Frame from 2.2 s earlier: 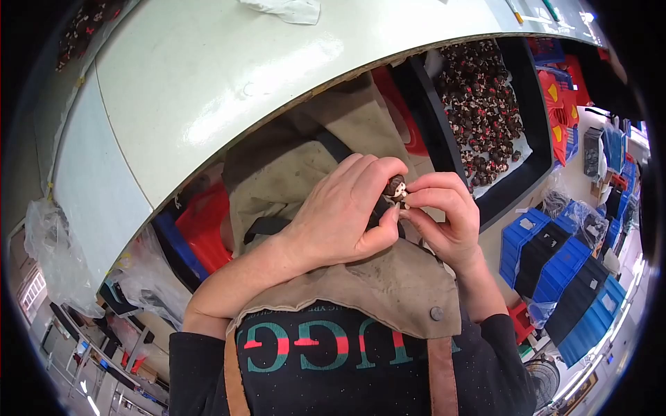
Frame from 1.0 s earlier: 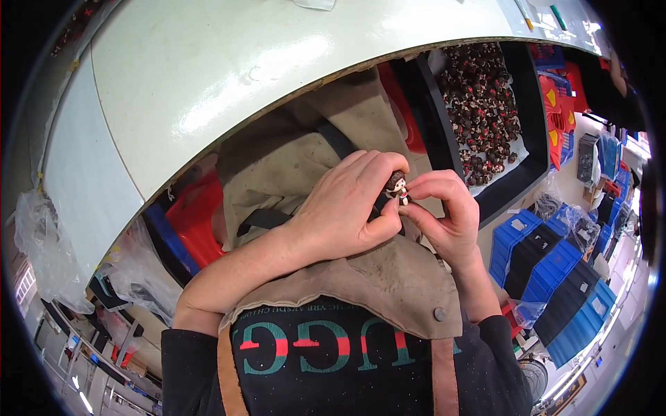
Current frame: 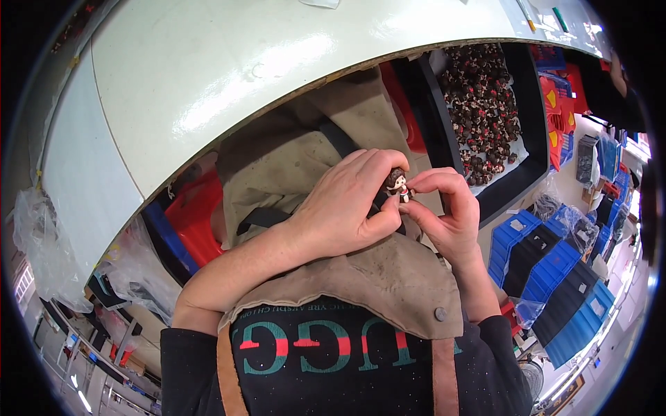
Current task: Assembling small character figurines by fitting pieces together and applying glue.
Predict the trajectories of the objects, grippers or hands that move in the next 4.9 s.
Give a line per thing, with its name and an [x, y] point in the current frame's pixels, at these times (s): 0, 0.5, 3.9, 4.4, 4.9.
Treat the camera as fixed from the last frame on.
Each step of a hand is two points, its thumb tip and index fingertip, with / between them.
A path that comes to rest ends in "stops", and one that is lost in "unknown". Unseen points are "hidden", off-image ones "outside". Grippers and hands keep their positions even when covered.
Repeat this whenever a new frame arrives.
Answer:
small dark brown character figurine: [398, 185] [403, 184] hidden [424, 169] [429, 168]

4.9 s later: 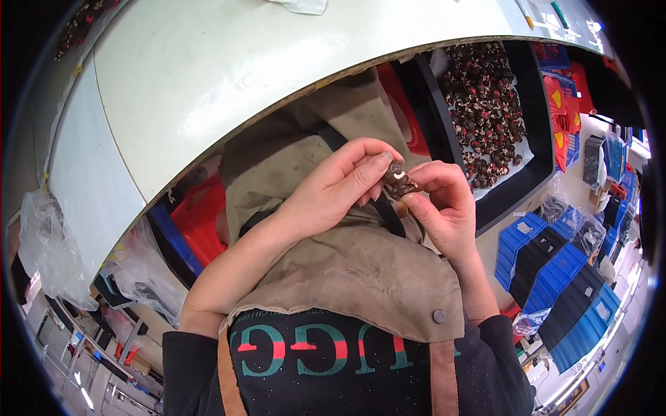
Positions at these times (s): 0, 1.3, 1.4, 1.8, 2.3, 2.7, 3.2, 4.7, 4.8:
small dark brown character figurine: [398, 180] [397, 160] [409, 155] [389, 165] [398, 144] [397, 140] [377, 170] stops
left hand: [381, 157]/[399, 161] [403, 186]/[400, 141] [414, 183]/[410, 138] [394, 182]/[401, 143] [393, 168]/[401, 140] [399, 165]/[404, 138] [366, 166]/[388, 153] [366, 161]/[393, 151] [364, 160]/[392, 151]
right hand: [405, 199]/[417, 175] [417, 177]/[417, 164] [425, 176]/[424, 161] [398, 188]/[405, 175] [418, 161]/[419, 149] [403, 153]/[400, 122] [380, 178]/[376, 142] [395, 191]/[406, 128] [375, 190]/[377, 140]

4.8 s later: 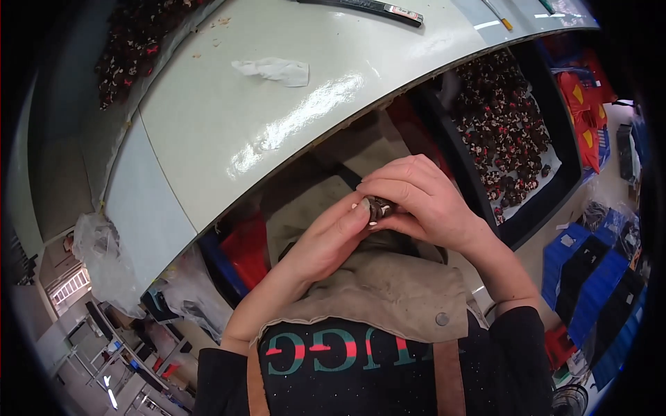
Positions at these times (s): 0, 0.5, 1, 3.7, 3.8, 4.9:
small dark brown character figurine: [378, 208] [370, 217] [368, 222] [286, 123] [284, 120] [279, 129]
left hand: [358, 204]/[391, 191] [352, 208]/[387, 196] [351, 212]/[389, 213] [248, 103]/[291, 100] [251, 101]/[293, 102] unknown
right hand: [377, 227]/[370, 185] [368, 234]/[365, 201] [365, 241]/[370, 207] [280, 136]/[279, 96] [283, 140]/[283, 99] [279, 148]/[278, 110]

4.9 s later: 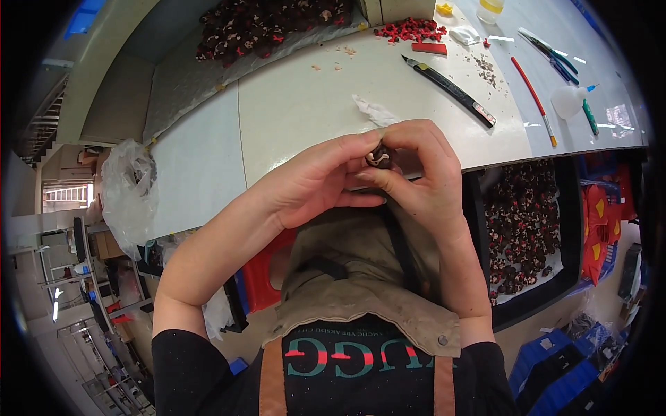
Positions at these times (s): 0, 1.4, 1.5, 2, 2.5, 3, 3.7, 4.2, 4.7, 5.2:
small dark brown character figurine: [380, 157] [381, 158] [381, 158] [382, 158] [381, 156] [399, 212] [384, 251] stops
right hand: [371, 171]/[387, 143] [371, 171]/[390, 144] [372, 171]/[390, 144] [371, 172]/[390, 145] [371, 170]/[389, 143] [386, 223]/[405, 193] [382, 264]/[401, 244] [385, 259]/[398, 244] [388, 254]/[404, 239] [391, 255]/[400, 243]

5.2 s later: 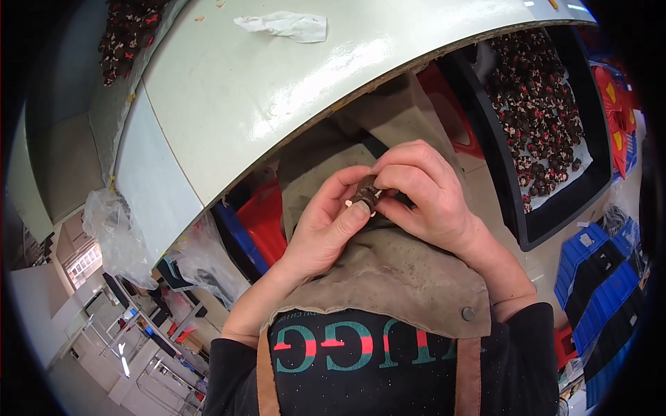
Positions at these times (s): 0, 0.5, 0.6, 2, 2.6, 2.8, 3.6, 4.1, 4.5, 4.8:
small dark brown character figurine: [366, 194] [366, 194] [364, 195] [279, 52] [275, 12] [275, 13] [280, 31] [277, 32] [275, 33] [272, 36]
left hand: [365, 204]/[370, 169] [363, 203]/[371, 169] [360, 204]/[371, 168] [230, 44]/[280, 30] [232, 23]/[264, 21] [173, 53]/[175, 5] [479, 147]/[519, 132] [495, 158]/[555, 143] [491, 154]/[551, 145] [489, 162]/[549, 145]
right hand: [383, 195]/[384, 181] [381, 196]/[383, 182] [377, 198]/[382, 182] [274, 67]/[273, 22] [279, 35]/outside [272, 35]/outside [271, 54]/[294, 6] unknown

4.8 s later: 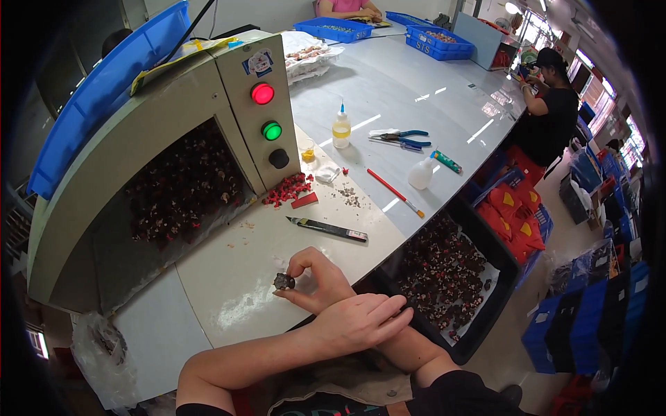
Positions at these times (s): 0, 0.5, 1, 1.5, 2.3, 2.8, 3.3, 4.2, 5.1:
left hand: [383, 328]/[408, 310] [380, 327]/[402, 312] [384, 322]/[405, 309] [379, 324]/[402, 308] [381, 325]/[401, 313] outside outside/[237, 407] [393, 338]/[416, 319] [406, 316]/[427, 294]
right hand: [282, 292]/[296, 270] [281, 292]/[295, 271] [280, 292]/[295, 271] [279, 294]/[294, 271] [280, 293]/[294, 270] [282, 290]/[295, 270] [281, 287]/[295, 266] [278, 293]/[292, 273] [277, 298]/[288, 283]

